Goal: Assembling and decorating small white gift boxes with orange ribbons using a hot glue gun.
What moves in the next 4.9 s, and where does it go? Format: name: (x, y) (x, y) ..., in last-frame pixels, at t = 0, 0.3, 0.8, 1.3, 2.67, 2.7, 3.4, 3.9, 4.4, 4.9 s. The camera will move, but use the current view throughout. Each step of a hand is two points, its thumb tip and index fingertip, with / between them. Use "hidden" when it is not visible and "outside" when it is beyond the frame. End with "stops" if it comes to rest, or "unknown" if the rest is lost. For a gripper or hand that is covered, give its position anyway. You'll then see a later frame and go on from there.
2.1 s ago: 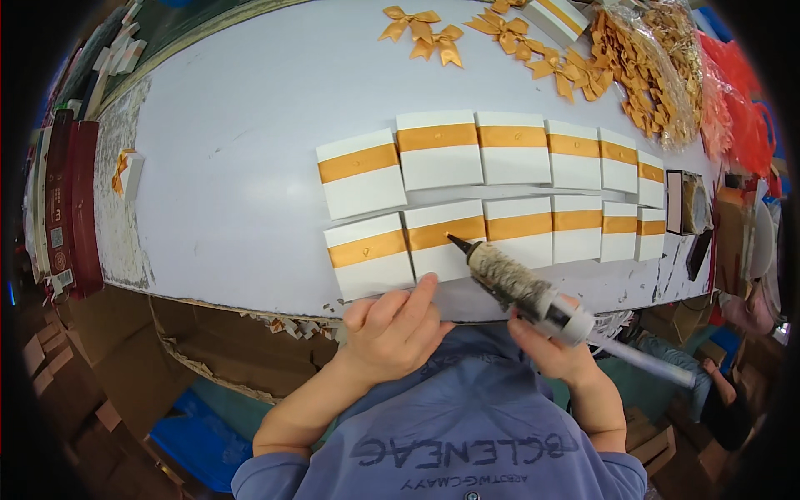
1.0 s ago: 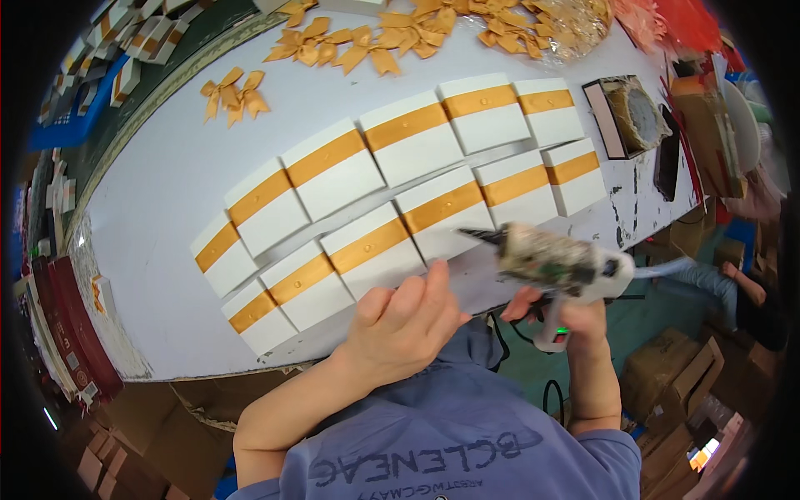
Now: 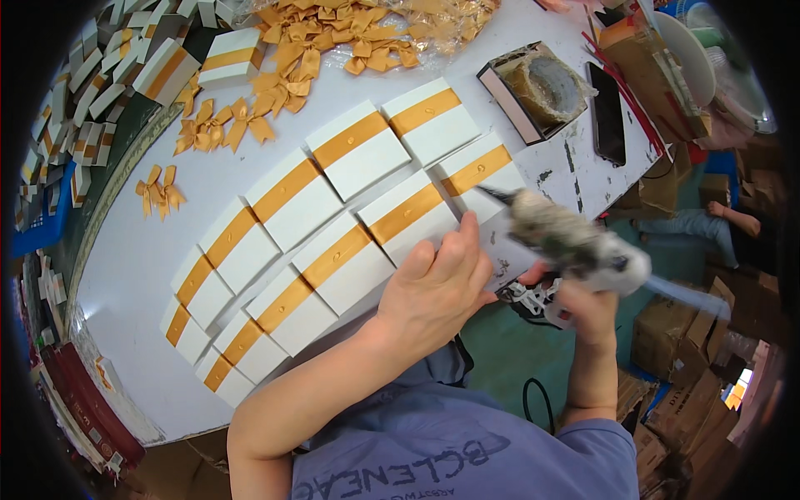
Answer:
hot glue gun: (581, 246) (635, 125) (600, 96) (590, 94) stops
orange ribbon bow: (248, 122) (248, 122) (248, 122) (220, 140) (189, 320) (187, 321) (175, 330) stops
orange ribbon bow: (166, 192) (166, 192) (166, 192) (166, 192) (166, 192) (166, 192) (158, 246) (198, 282) (199, 279) (180, 288)
orange ribbon bow: (150, 190) (150, 190) (150, 190) (150, 190) (150, 190) (150, 190) (150, 190) (150, 190) (150, 190) (161, 215)
left hand: (472, 296)/(468, 264) (473, 338)/(459, 312) (357, 372)/(340, 359) (211, 319)/(176, 308) (194, 341)/(180, 319) (196, 342)/(181, 319) (151, 250)/(145, 265) (200, 296)/(192, 275) (208, 302)/(204, 268) (135, 229)/(126, 234)
right hand: (563, 278)/(556, 250) (626, 133)/(604, 130) (591, 116)/(608, 110) (251, 130)/(253, 122) (200, 291)/(207, 278) (192, 273)/(200, 259) (167, 241)/(173, 225) (205, 257)/(216, 252) (175, 208)/(182, 192) (158, 215)/(151, 196)

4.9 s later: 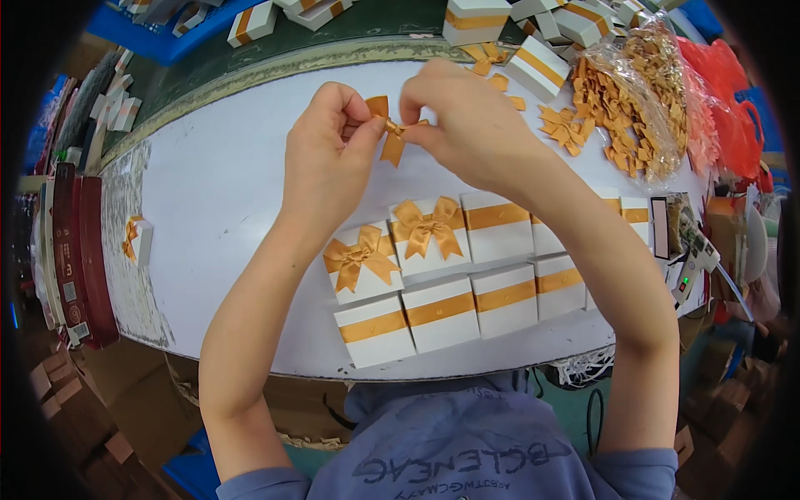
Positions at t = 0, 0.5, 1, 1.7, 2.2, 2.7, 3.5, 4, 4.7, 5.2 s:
orange ribbon bow: (391, 129) (507, 205) (500, 212) (493, 212) stops
orange ribbon bow: (500, 99) (500, 99) (500, 99) (460, 91) (566, 163) (561, 211) stops
orange ribbon bow: hidden (578, 132) (578, 132) (578, 132) (578, 132) (578, 132) (563, 119) (626, 164) (605, 206) (599, 206)
left hand: (379, 121)/(363, 116) (475, 216)/(491, 194) (471, 233)/(488, 208) (467, 149)/(474, 118) (547, 162)/(540, 159) (537, 224)/(549, 201) (536, 219)/(568, 188) (601, 155)/(583, 123) (585, 214)/(595, 196) (567, 221)/(587, 200)
right hand: (412, 131)/(416, 107) (515, 189)/(522, 192) (508, 207)/(522, 209) (484, 110)/(485, 103) (566, 157)/(559, 160) (563, 199)/(574, 205) (566, 134)/(571, 132) (635, 174)/(613, 170) (607, 200)/(611, 205) (606, 188)/(614, 187)

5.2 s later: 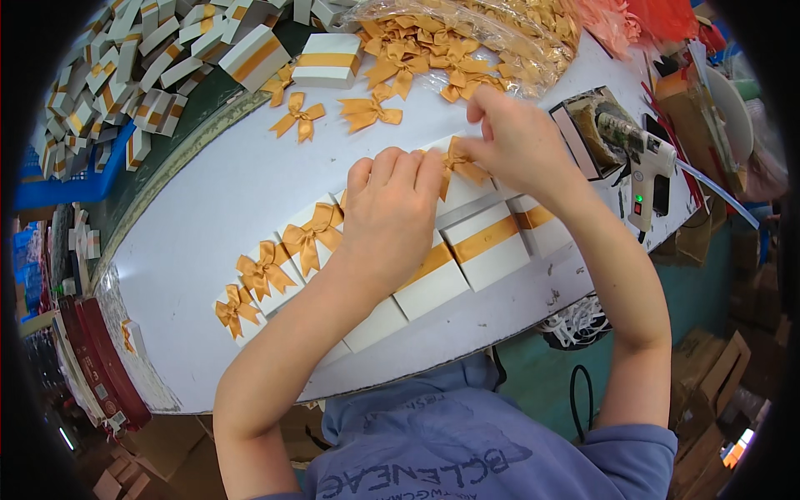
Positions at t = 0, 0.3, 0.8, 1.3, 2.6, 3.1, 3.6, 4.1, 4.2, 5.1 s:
orange ribbon bow: (455, 162) (462, 166) (430, 179) stops
orange ribbon bow: (371, 112) (367, 110) (392, 104) (520, 144) (524, 141) (509, 145) (519, 163) (516, 161) (516, 160) (510, 156)
orange ribbon bow: hidden hidden hidden (474, 88) (474, 88) (474, 88) (450, 85) (302, 125) (259, 172) (250, 366)
left hand: (423, 197)/(436, 164) (416, 197)/(441, 161) (370, 105)/(337, 88) (503, 157)/(508, 125) (503, 154)/(504, 136) (492, 172)/(500, 148) (491, 181)/(508, 151) (284, 145)/(266, 138) (252, 166)/(237, 173) (259, 359)/(255, 350)
right hand: (462, 136)/(477, 128) (399, 113)/(398, 104) (428, 87)/(428, 96) (523, 124)/(527, 127) (532, 123)/(531, 129) (517, 140)/(525, 136) (459, 90)/(466, 83) (330, 125)/(341, 133) (274, 152)/(293, 175) (264, 360)/(258, 342)

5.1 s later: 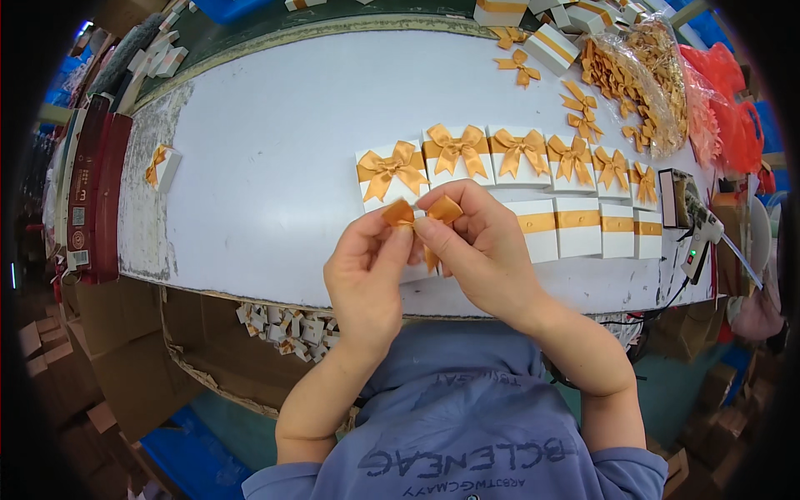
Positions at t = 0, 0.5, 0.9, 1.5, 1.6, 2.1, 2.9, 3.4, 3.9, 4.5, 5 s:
orange ribbon bow: (420, 222) (395, 249) (387, 241) (405, 242) stops
orange ribbon bow: (518, 66) (518, 66) (518, 66) (523, 67) (510, 71) (481, 147) (517, 226) (500, 224) (492, 227) (465, 275) (466, 252)
left hand: (398, 231)/(401, 218) (371, 274)/(379, 249) (368, 272)/(379, 242) (371, 271)/(386, 231) (394, 247)/(395, 195) (463, 162)/(446, 138) (479, 241)/(447, 243) (476, 231)/(453, 239) (465, 234)/(470, 232) (436, 281)/(446, 256) (440, 270)/(449, 231)
right hand: (422, 230)/(423, 208) (415, 243)/(430, 242) (407, 240)/(421, 242) (529, 75)/(539, 75) (522, 83)/(529, 84) (534, 161)/(529, 158) (495, 231)/(499, 221) (509, 214)/(498, 223) (503, 220)/(503, 229) (483, 260)/(494, 261) (488, 242)/(500, 246)

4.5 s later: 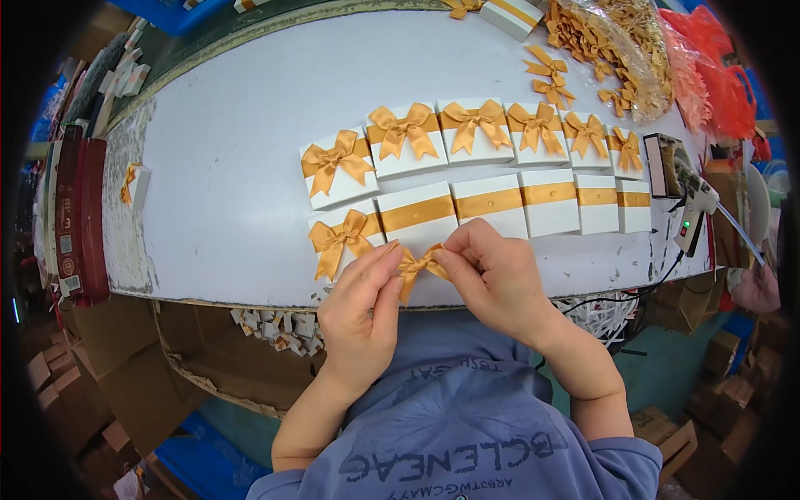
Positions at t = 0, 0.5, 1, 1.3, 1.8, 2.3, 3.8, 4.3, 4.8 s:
orange ribbon bow: (419, 265) (419, 240) (428, 256) (420, 253) (417, 218) (419, 223) (381, 220) stops
orange ribbon bow: (552, 90) (552, 90) (552, 90) (552, 90) (552, 90) (553, 91) (490, 202) (480, 208) (496, 213)
orange ribbon bow: (546, 64) (546, 64) (546, 64) (546, 64) (546, 64) (546, 64) (546, 64) (546, 64) (472, 59)
left hand: (391, 273)/(398, 246) (396, 261)/(399, 219) (400, 280)/(406, 235) (392, 276)/(394, 231) (395, 238)/(397, 207) (389, 254)/(416, 215) (468, 206)/(474, 198) (469, 224)/(471, 195) (462, 218)/(481, 184)
right hand: (441, 246)/(453, 246) (446, 227)/(459, 229) (447, 238)/(456, 246) (444, 241)/(457, 247) (435, 211)/(451, 217) (564, 82)/(565, 79) (502, 188)/(511, 188) (500, 190)/(515, 190) (493, 71)/(492, 69)

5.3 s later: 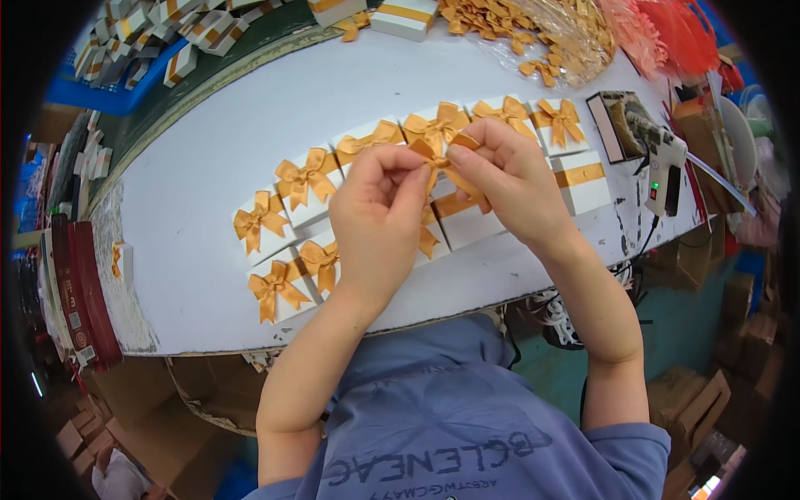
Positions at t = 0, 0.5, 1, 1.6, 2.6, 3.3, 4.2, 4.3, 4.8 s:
orange ribbon bow: (440, 165) (474, 199) (478, 218) (473, 198) (479, 201) stops
orange ribbon bow: (539, 70) (539, 70) (539, 70) (539, 70) (484, 94) (497, 121) (541, 180) (539, 183) (529, 184)
left hand: (423, 173)/(417, 166) (452, 225)/(459, 190) (459, 223)/(450, 196) (457, 219)/(462, 194) (484, 140)/(455, 92) (466, 136)/(438, 94) (528, 188)/(502, 156) (519, 188)/(505, 173) (509, 198)/(519, 174)
right hand: (449, 155)/(455, 161) (489, 189)/(503, 193) (504, 197)/(503, 192) (477, 190)/(495, 193) (487, 74)/(493, 83) (509, 110)/(483, 118) (550, 167)/(552, 168) (548, 169)/(551, 168) (537, 172)/(549, 176)

